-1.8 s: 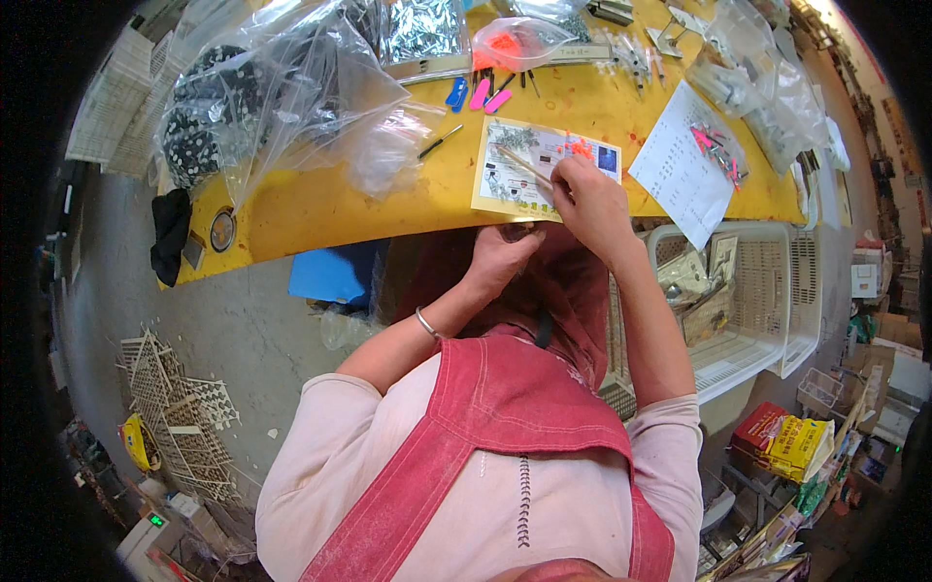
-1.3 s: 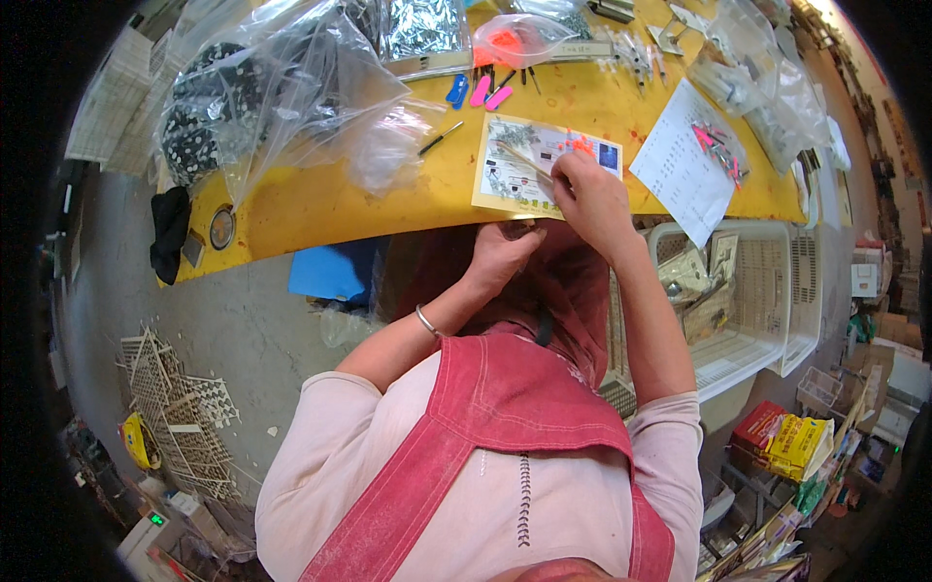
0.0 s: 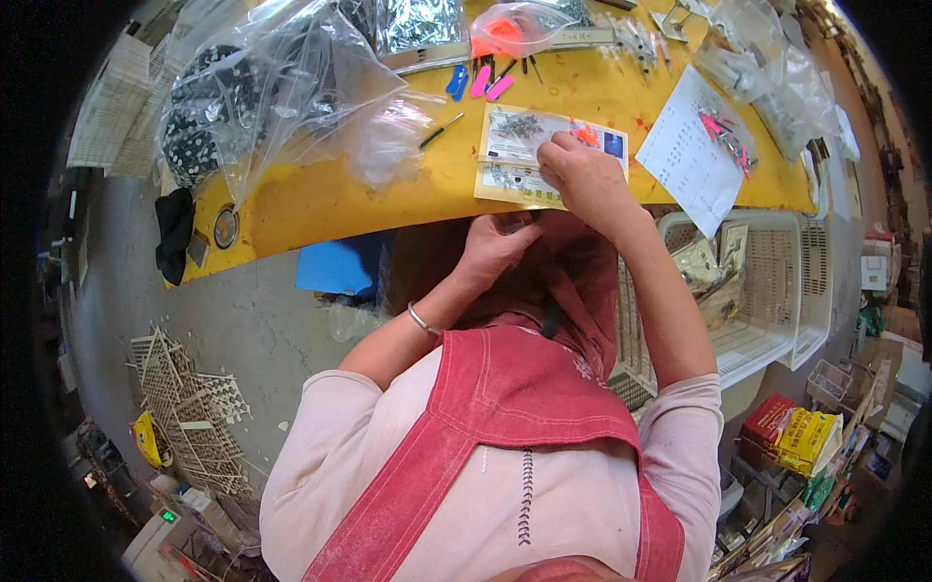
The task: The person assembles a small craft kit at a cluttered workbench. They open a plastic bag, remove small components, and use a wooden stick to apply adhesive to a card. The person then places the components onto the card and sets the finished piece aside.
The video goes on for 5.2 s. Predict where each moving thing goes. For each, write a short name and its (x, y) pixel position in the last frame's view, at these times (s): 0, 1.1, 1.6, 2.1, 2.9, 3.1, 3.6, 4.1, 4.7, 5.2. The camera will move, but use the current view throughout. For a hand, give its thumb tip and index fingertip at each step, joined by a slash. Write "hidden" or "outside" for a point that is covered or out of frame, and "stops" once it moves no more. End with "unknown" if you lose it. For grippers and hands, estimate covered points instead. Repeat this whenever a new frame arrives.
wooden stick: (515, 163) (531, 210) (527, 224) (520, 186) (517, 218) (518, 216) (545, 178) (520, 148) stops
small clear zip bag: (513, 223) (509, 219) (505, 219) (499, 218) (495, 219) (494, 219) (494, 245) (459, 212) (454, 171) (461, 172)
small black screwdriver: (534, 67) (534, 67) (534, 67) (534, 67) (534, 67) (534, 67) (534, 67) (534, 67) (544, 69) (459, 122)
left hand: (538, 227)/(531, 221) (535, 212)/(536, 202) (532, 210)/(530, 197) (527, 210)/(526, 199) (521, 209)/(520, 200) (519, 211)/(518, 201) (518, 242)/(506, 237) (495, 213)/(479, 204) (482, 172)/(461, 150) (490, 171)/(471, 146)
right hand: (551, 170)/(551, 163) (554, 237)/(559, 234) (554, 250)/(557, 246) (553, 210)/(555, 203) (549, 244)/(550, 238) (553, 234)/(556, 229) (586, 226)/(589, 218) (553, 105)/(562, 106) (580, 87)/(579, 84) (521, 117)/(517, 106)

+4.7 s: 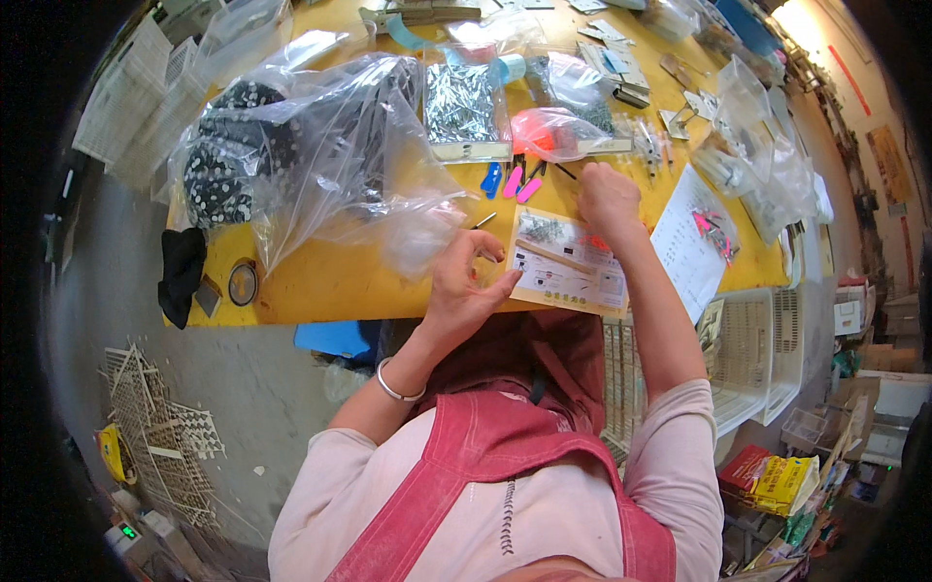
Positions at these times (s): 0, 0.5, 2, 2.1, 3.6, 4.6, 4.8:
small clear zip bag: (486, 269) (492, 271) (485, 274) (485, 273) (474, 252) (482, 256) (485, 256)
small black screwdriver: (566, 172) (512, 239) (481, 262) (476, 260) hidden (483, 277) (483, 278)
pink plastic piece: hidden hidden (527, 192) (527, 191) (541, 187) (508, 258) (498, 262)
left hand: (512, 273)/(495, 251) (518, 272)/(505, 249) (520, 282)/(496, 258) (516, 280)/(492, 256) (468, 198)/(498, 231) (485, 216)/(495, 223) (487, 217)/(498, 222)
right hand: (593, 188)/(592, 184) (555, 230)/(554, 221) (536, 192)/(535, 185) (534, 193)/(535, 188) (557, 191)/(552, 186) (519, 254)/(523, 247) (515, 249)/(522, 243)

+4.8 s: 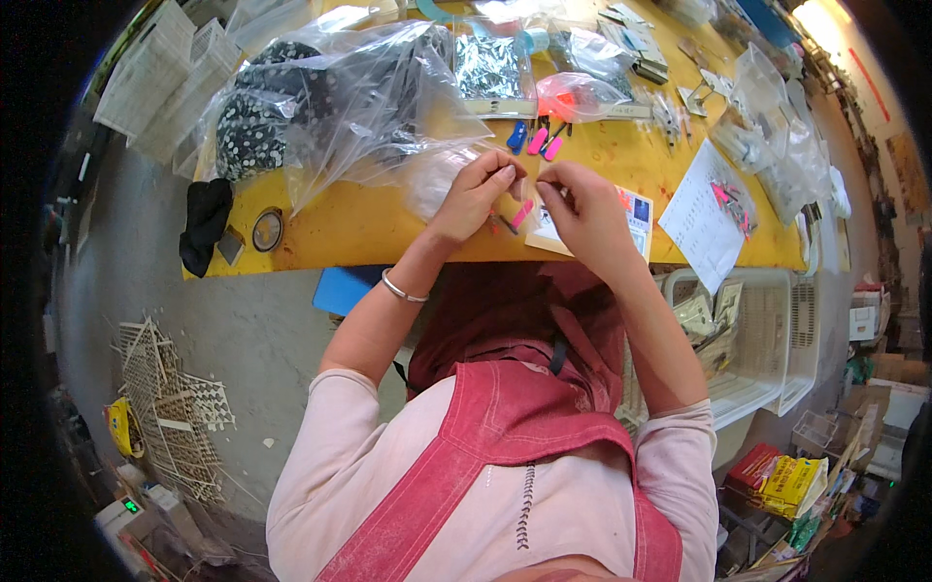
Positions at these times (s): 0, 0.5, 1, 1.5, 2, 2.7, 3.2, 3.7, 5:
small clear zip bag: (508, 208) (509, 208) (494, 244) (500, 258) (502, 257) (481, 228) (499, 236) (498, 220) (493, 230)
small silver metal piece: hidden hidden hidden hidden hidden (520, 185) (531, 207) (536, 207) (519, 199)
left hand: (511, 170)/(522, 176) (515, 216)/(518, 167) (515, 236)/(501, 217) (515, 242)/(504, 226) (515, 243)/(504, 227) (520, 224)/(493, 172) (538, 233)/(523, 192) (531, 221)/(528, 199) (522, 233)/(514, 189)
right hand: (538, 195)/(545, 191) (523, 218)/(535, 215) (505, 67)/(512, 69) (500, 79)/(508, 79) (500, 60)/(502, 63) (522, 189)/(521, 188) (534, 217)/(531, 215) (539, 217)/(537, 219) (519, 204)/(514, 207)

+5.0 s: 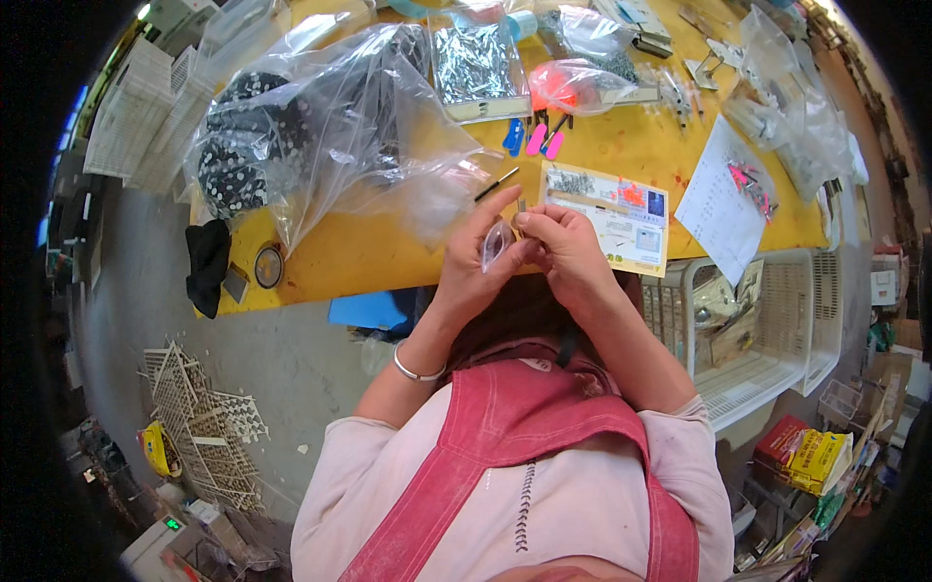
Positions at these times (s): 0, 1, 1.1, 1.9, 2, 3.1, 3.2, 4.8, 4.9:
small clear zip bag: (497, 244) (492, 244) (497, 248) (500, 281) (500, 280) (488, 244) (481, 245) (406, 281) (404, 281)
blue plastic piece: (511, 137) (511, 137) (511, 137) (511, 137) (511, 137) (495, 257) hidden hidden hidden
small silver metal piece: (521, 208) (533, 216) (512, 230) hidden hidden hidden hidden hidden hidden
left hand: (528, 244)/(516, 197) (528, 249)/(511, 220) (531, 252)/(514, 230) (533, 308)/(537, 276) (531, 308)/(536, 276) (479, 238)/(513, 240) (479, 246)/(511, 241) (430, 286)/(433, 276) (430, 285)/(431, 277)
right hand: (522, 214)/(517, 217) (527, 230)/(526, 237) (521, 243)/(527, 238) (516, 292)/(506, 276) (518, 290)/(506, 275) (480, 176)/(471, 169) (470, 163)/(458, 158) (317, 124)/(325, 117) (318, 113)/(323, 121)

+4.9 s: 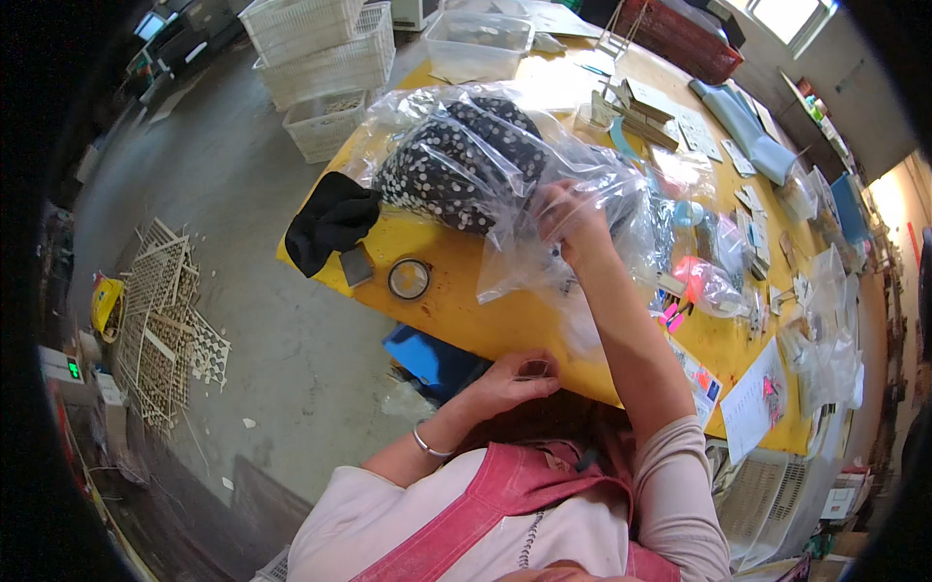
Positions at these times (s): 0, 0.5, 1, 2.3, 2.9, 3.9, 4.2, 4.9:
small clear zip bag: (533, 370) (527, 367) (526, 367) (553, 369) (627, 400) (683, 448) (694, 460) (702, 469)
bunch of small black and silver pieces: hidden (567, 235) hidden (619, 282) (680, 401) hidden hidden hidden
left hand: (558, 385)/(555, 378) (553, 380)/(551, 376) (552, 379)/(549, 373) (577, 389)/(571, 383) (644, 412)/(649, 392) (663, 428)/(670, 426) (679, 435)/(680, 436) (691, 451)/(687, 456)
right hand: (544, 189)/(540, 197) (576, 217)/(552, 212) (530, 198)/(532, 194) (653, 253)/(611, 254) (708, 403)/(678, 376) (682, 459)/(683, 462) (687, 466)/(687, 472) (693, 468)/(691, 475)

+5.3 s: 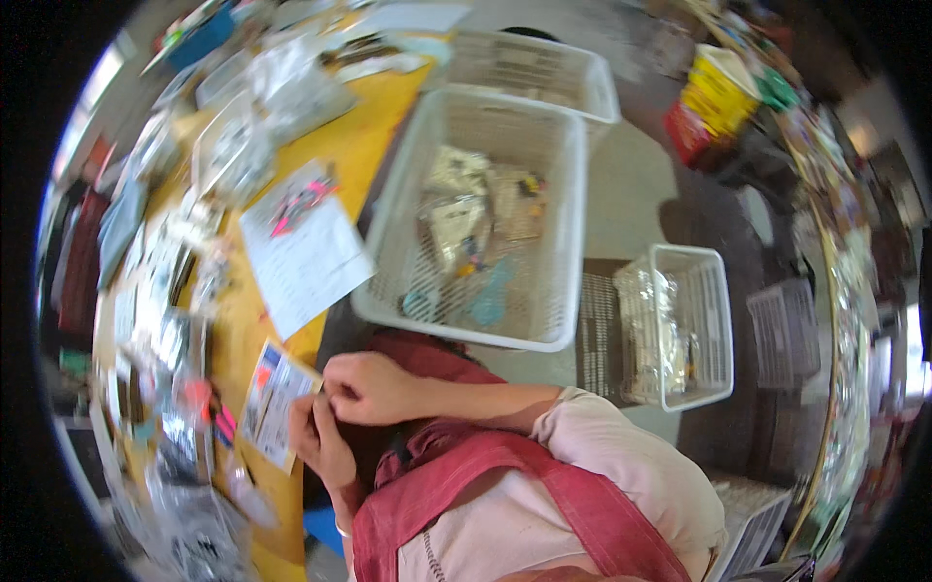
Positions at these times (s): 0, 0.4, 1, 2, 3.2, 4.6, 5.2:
small clear zip bag: (322, 396) (326, 412) (277, 365) (286, 235) (286, 235) (286, 235) hidden
small clear zip bag: hidden hidden hidden hidden (310, 465) (357, 477) (411, 484)
blue plastic piece: hidden hidden (275, 371) (281, 240) (281, 240) (281, 240) hidden
left hand: (318, 401)/(325, 404) (303, 412)/(309, 416) (247, 344)/(254, 342) (172, 429)/(165, 424) (310, 482)/(302, 477) (362, 483)/(362, 485) (407, 494)/(407, 500)
right hand: (335, 396)/(344, 392) (351, 403)/(355, 398) (359, 357)/(356, 357) (402, 323)/(397, 325) (320, 466)/(315, 461) (362, 485)/(375, 480) (424, 492)/(411, 486)

